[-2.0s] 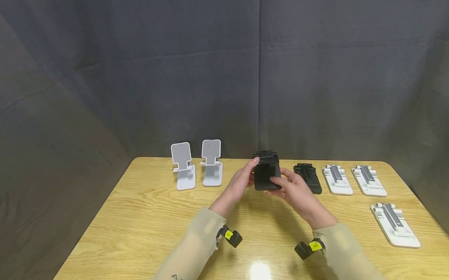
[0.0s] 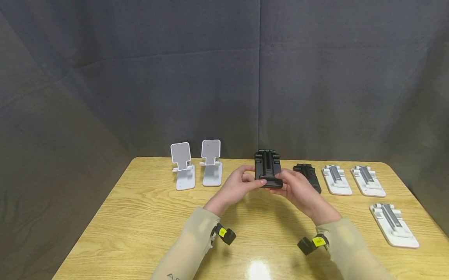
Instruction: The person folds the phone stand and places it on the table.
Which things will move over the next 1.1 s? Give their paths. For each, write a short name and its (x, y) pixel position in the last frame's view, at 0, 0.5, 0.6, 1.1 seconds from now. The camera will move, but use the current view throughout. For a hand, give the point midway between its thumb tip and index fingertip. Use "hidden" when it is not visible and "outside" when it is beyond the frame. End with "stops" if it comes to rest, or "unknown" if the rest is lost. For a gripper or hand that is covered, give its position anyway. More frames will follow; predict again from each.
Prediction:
black phone stand: (268, 169) (279, 169) (281, 169) (292, 172)
left hand: (259, 171) (239, 156) (235, 153) (215, 147)
right hand: (272, 173) (283, 172) (285, 172) (295, 173)

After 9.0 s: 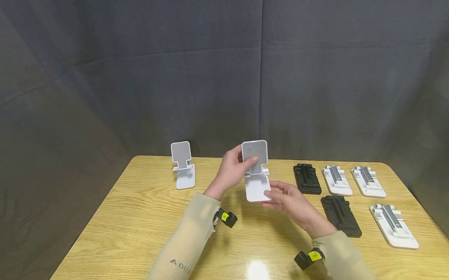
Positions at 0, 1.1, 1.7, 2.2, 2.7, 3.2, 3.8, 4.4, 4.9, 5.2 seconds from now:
white phone stand: (256, 171) (256, 173) (258, 171) (265, 169) (267, 167) (268, 167) (267, 167) (269, 167) (271, 171) (274, 173)
left hand: (255, 153) (245, 142) (247, 147) (255, 159) (259, 165) (260, 165) (259, 168) (254, 166) (233, 154) (210, 143)
right hand: (264, 186) (263, 187) (265, 181) (270, 173) (274, 166) (274, 165) (272, 169) (274, 169) (277, 172) (279, 174)

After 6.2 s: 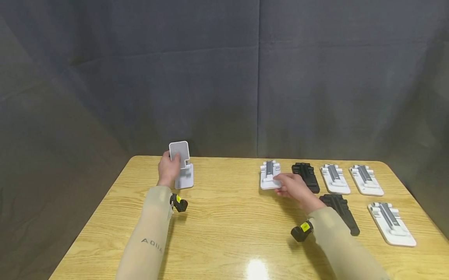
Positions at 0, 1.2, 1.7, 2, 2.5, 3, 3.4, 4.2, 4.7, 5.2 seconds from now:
white phone stand: (182, 165) (213, 160) (223, 159) (228, 159) (238, 156) (247, 158) (253, 161) (253, 162) (251, 165) (250, 166)
left hand: (177, 152) (209, 149) (218, 149) (222, 149) (232, 146) (241, 148) (246, 150) stops
right hand: (274, 174) (278, 179) (276, 179) (276, 179) (277, 168) (260, 165) (255, 170) (257, 173) stops

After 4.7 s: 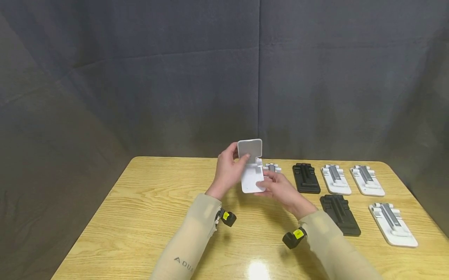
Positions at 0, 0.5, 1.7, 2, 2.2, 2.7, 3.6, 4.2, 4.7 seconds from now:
left hand: (246, 149) (248, 148) (240, 149) (242, 153) (245, 154) (247, 159) (249, 160) (251, 164) (252, 169)
right hand: (256, 176) (255, 176) (258, 173) (259, 170) (259, 169) (261, 163) (262, 160) (264, 163) (263, 169)

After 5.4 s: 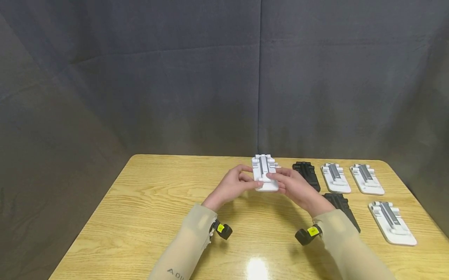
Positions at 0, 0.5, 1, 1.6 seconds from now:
white phone stand: (265, 173) (276, 184) (279, 205) (280, 213)
left hand: (256, 172) (239, 157) (234, 156) (228, 153)
right hand: (268, 170) (278, 181) (280, 201) (281, 208)

